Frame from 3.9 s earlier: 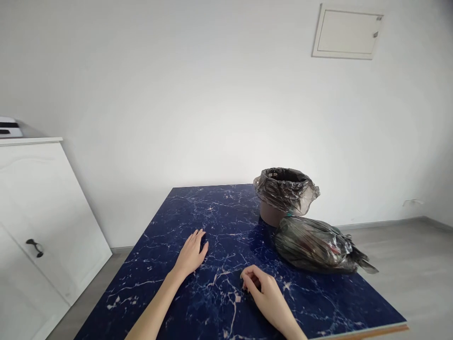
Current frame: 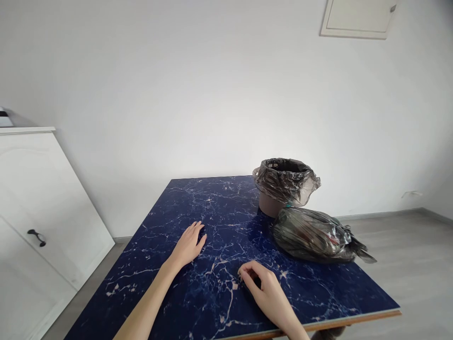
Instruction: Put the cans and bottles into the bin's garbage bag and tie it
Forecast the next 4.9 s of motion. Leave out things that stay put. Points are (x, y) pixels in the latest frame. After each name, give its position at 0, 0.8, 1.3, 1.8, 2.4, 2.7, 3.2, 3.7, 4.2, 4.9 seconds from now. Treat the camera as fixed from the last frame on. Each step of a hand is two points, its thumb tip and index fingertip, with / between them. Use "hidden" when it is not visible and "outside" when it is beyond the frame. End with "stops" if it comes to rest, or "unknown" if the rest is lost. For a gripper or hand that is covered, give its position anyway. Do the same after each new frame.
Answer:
translucent black plastic bag: (315, 236) (315, 236) (315, 236) (315, 236) (315, 236) (313, 236) (286, 230) (252, 229) (248, 228) (244, 223)
right hand: (242, 270)/(239, 278) (242, 270)/(239, 277) (243, 270)/(240, 278) (265, 262)/(262, 268) (370, 229)/(358, 228) (353, 231)/(339, 230) (323, 239)/(311, 236) (272, 248)/(264, 246) (276, 232)/(273, 232) (252, 242)/(249, 240)

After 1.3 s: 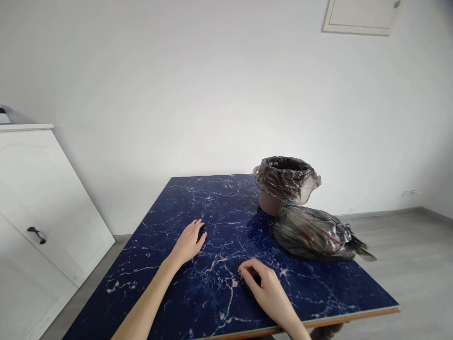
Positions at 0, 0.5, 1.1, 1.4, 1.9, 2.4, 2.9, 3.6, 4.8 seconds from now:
translucent black plastic bag: (315, 234) (315, 234) (315, 234) (313, 234) (286, 228) (252, 226) (248, 226) (244, 221) (241, 227)
right hand: (243, 268)/(239, 275) (265, 260)/(262, 266) (370, 227)/(358, 226) (353, 229)/(339, 228) (323, 237)/(311, 234) (272, 245)/(265, 244) (276, 230)/(273, 230) (252, 240)/(249, 238) (255, 251)/(253, 230)

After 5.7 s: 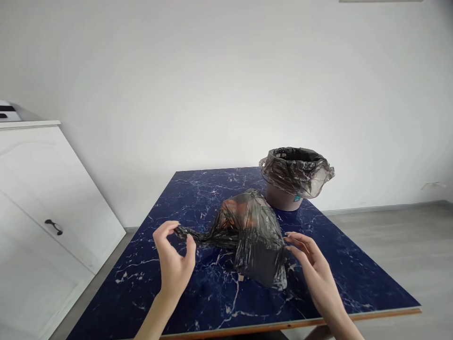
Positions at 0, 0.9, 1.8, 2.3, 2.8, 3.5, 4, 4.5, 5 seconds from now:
translucent black plastic bag: (246, 234) (250, 224) (245, 230) (243, 232) (241, 235) (232, 230) (232, 230) (232, 230) (236, 231)
clear plastic bottle with teal cap: hidden hidden hidden hidden hidden (124, 237) (138, 226) (135, 223) (135, 223)
left hand: (190, 235)/(183, 224) (224, 234)/(224, 215) (257, 229)/(257, 219) unknown
right hand: (293, 244)/(291, 237) (295, 257)/(290, 256) (295, 258)/(289, 256) (295, 258)/(289, 257) stops

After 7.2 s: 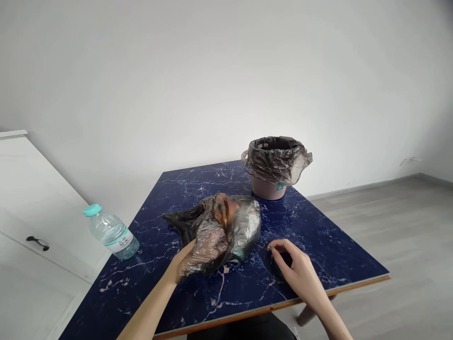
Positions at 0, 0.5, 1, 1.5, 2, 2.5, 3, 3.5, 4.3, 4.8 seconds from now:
translucent black plastic bag: hidden hidden (216, 232) (206, 232) (207, 233) (205, 234) (207, 241) (207, 239) (208, 235) (214, 230)
right hand: (274, 249)/(269, 248) (274, 249)/(269, 249) (273, 249)/(269, 249) (270, 248)/(267, 243) (241, 228)/(240, 218) (252, 218)/(252, 226) (242, 225)/(253, 238) (254, 219)/(260, 234) (249, 222)/(261, 229) (259, 218)/(269, 229)

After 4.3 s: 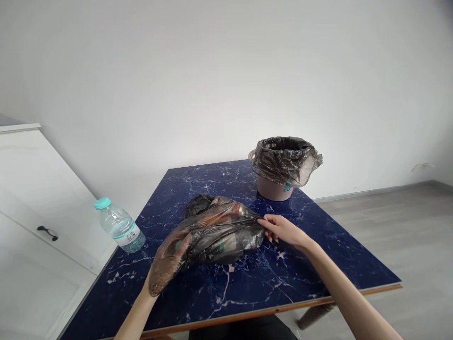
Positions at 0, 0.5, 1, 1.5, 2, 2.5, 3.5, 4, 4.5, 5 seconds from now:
translucent black plastic bag: (215, 232) (221, 227) (234, 226) (236, 233) (235, 236) (235, 235) (237, 234) (238, 234) (237, 235) (237, 237)
clear plastic bottle with teal cap: hidden (207, 232) (162, 224) (145, 221) (142, 230) stops
orange soda can: hidden hidden hidden hidden hidden hidden hidden hidden (214, 217) (182, 204)
left hand: (191, 237)/(192, 233) (182, 234)/(183, 227) (119, 224)/(122, 226) (136, 199)/(123, 204) (144, 205)/(129, 212) (148, 222)/(136, 213) unknown
right hand: (256, 221)/(267, 229) (267, 217)/(276, 229) (289, 216)/(296, 231) (290, 223)/(298, 237) stops

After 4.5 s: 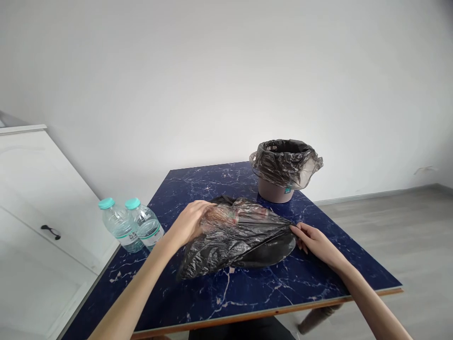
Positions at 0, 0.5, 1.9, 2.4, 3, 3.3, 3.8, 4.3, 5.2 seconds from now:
translucent black plastic bag: (238, 236) (238, 239) (239, 239) (239, 239) (242, 243) (242, 241) (244, 236) (252, 236) (253, 233)
orange soda can: (215, 218) (184, 204) (161, 220) (156, 214) (156, 214) (156, 214) (156, 214) (156, 214) hidden
orange soda can: hidden (252, 213) (252, 213) (252, 213) (252, 213) (252, 213) (251, 211) (237, 207) hidden
left hand: (213, 222)/(216, 206) (177, 209)/(182, 195) (185, 215)/(186, 203) (203, 230)/(207, 231) (222, 233)/(236, 240) (238, 242)/(239, 209) (243, 213)/(247, 198) (231, 212)/(239, 198) unknown
right hand: (290, 227)/(299, 239) (291, 226)/(299, 239) (290, 228)/(300, 241) (290, 227)/(299, 241) (290, 227)/(300, 240) (290, 227)/(299, 240) (291, 225)/(300, 239) (303, 220)/(311, 236) (310, 220)/(315, 237)

